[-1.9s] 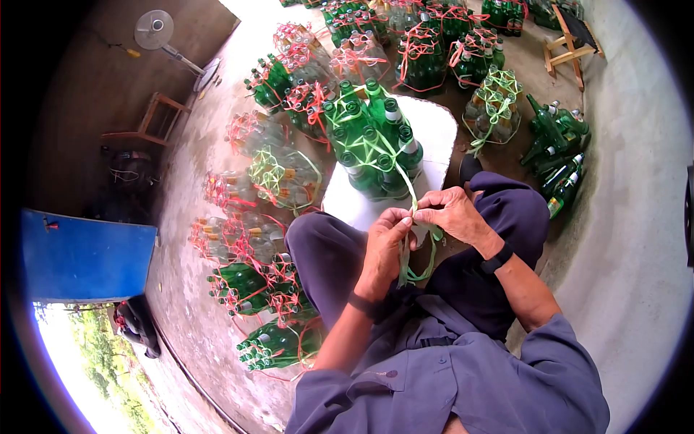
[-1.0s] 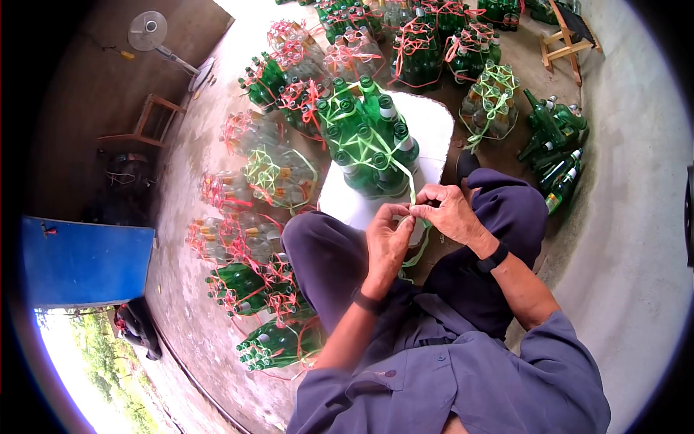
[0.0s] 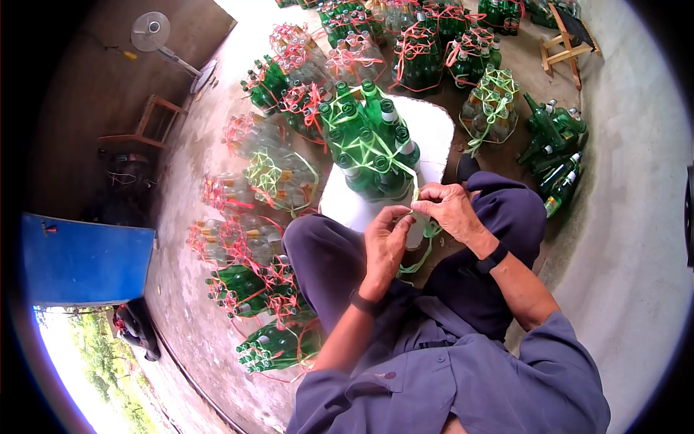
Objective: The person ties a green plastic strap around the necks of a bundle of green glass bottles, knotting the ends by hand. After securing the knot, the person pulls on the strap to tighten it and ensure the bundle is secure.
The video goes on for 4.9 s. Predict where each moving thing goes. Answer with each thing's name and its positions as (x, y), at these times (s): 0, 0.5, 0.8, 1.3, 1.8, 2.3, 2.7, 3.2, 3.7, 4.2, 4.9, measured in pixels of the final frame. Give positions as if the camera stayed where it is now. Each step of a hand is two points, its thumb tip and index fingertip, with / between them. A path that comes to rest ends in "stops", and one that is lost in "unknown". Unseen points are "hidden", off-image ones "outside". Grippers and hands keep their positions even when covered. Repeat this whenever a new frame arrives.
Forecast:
left hand: (409, 215)/(410, 210) (410, 215)/(411, 213) (406, 214)/(411, 216) (409, 206)/(412, 203) (408, 203)/(411, 205) (408, 201)/(411, 205) (409, 203)/(412, 204) (407, 203)/(411, 206) (410, 200)/(412, 202) (415, 209)/(415, 201) (411, 209)/(412, 203)
right hand: (416, 204)/(418, 203) (411, 216)/(416, 218) (417, 215)/(418, 214) (415, 213)/(418, 212) (414, 212)/(418, 210) (414, 215)/(417, 210) (414, 213)/(416, 209) (419, 213)/(417, 209) stops

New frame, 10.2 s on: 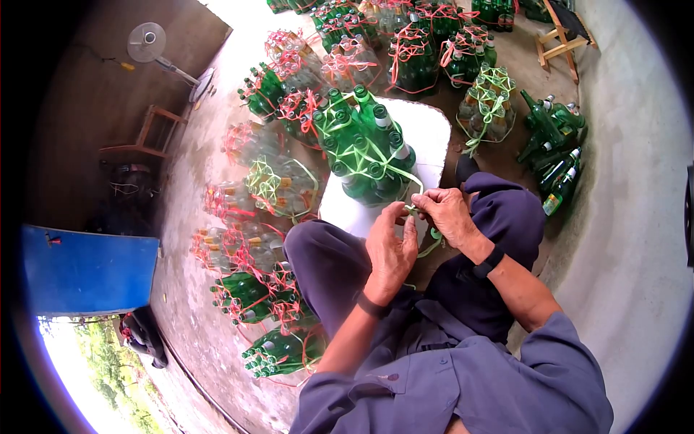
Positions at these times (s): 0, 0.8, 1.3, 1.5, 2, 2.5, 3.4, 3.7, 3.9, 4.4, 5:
green plastic strap: (421, 191) (418, 193) (417, 193) (418, 193) (416, 196) (423, 189) (434, 169) (434, 164) (433, 165) (420, 183) (416, 191)
left hand: (410, 218)/(403, 203) (409, 216)/(407, 206) (408, 216)/(403, 206) (412, 215)/(408, 206) (407, 215)/(405, 210) (384, 198)/(372, 184) (389, 170)/(351, 137) (386, 170)/(352, 137) (385, 171)/(352, 136) (363, 180)/(348, 136) (354, 188)/(343, 164)
right hand: (414, 194)/(418, 211) (411, 197)/(415, 212) (409, 199)/(415, 213) (411, 198)/(414, 213) (410, 201)/(416, 215) (419, 192)/(423, 208) (445, 171)/(445, 181) (447, 168)/(448, 176) (448, 168)/(448, 176) (436, 188)/(434, 195) (425, 196)/(425, 206)

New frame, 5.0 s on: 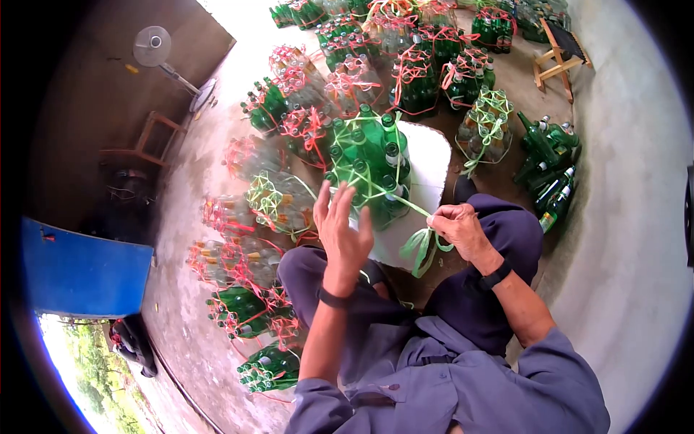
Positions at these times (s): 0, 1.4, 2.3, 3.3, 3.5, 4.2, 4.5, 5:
green plastic strap: (422, 212) (414, 222) stops
left hand: (363, 208)/(354, 184) (410, 243)/(410, 239) (408, 244)/(408, 241) (406, 240)/(407, 240) (406, 241)/(407, 241) (404, 241)/(406, 240) (401, 239)/(406, 238) (409, 238)/(411, 232)
right hand: (430, 216)/(430, 226) (418, 228)/(423, 239) (415, 237)/(414, 236) (415, 237)/(416, 233) (413, 236)/(413, 232) (413, 233)/(416, 237) stops

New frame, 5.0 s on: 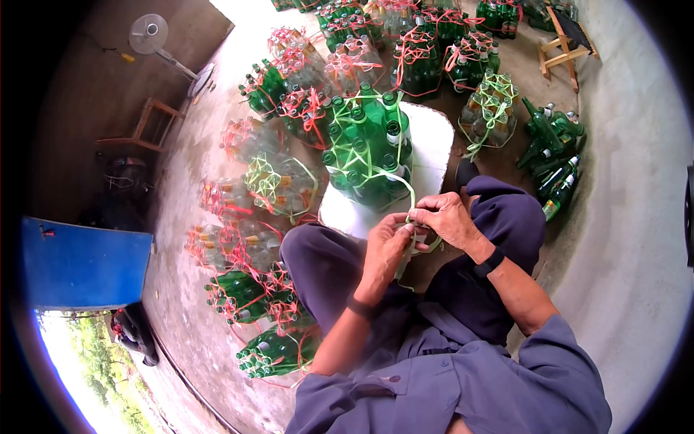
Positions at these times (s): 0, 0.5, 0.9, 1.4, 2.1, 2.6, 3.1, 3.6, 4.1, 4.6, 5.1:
left hand: (411, 220)/(413, 214) (412, 226)/(413, 223) (404, 221)/(408, 212) (407, 224)/(407, 213) (404, 220)/(404, 218) (404, 220)/(402, 218) (397, 214)/(402, 215) (397, 214)/(402, 213) (400, 228)/(395, 221) (397, 228)/(394, 222) (404, 231)/(404, 228)

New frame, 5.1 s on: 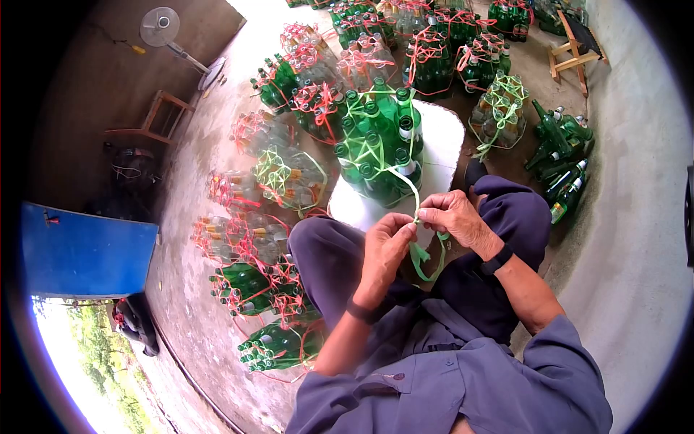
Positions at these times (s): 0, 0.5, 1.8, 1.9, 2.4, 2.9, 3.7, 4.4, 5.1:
green plastic strap: (418, 206) (415, 204) (400, 202) (399, 202) (405, 200) (400, 200) (405, 198) stops
left hand: (415, 223)/(415, 221) (411, 218)/(410, 219) (407, 214)/(407, 211) stops
right hand: (419, 212)/(421, 219) (420, 216)/(419, 209) (414, 207)/(412, 204) (412, 210)/(412, 207) (414, 206)/(415, 214) (411, 206)/(410, 211) (413, 205)/(413, 213) (414, 207)/(415, 205) (414, 211)/(418, 205)

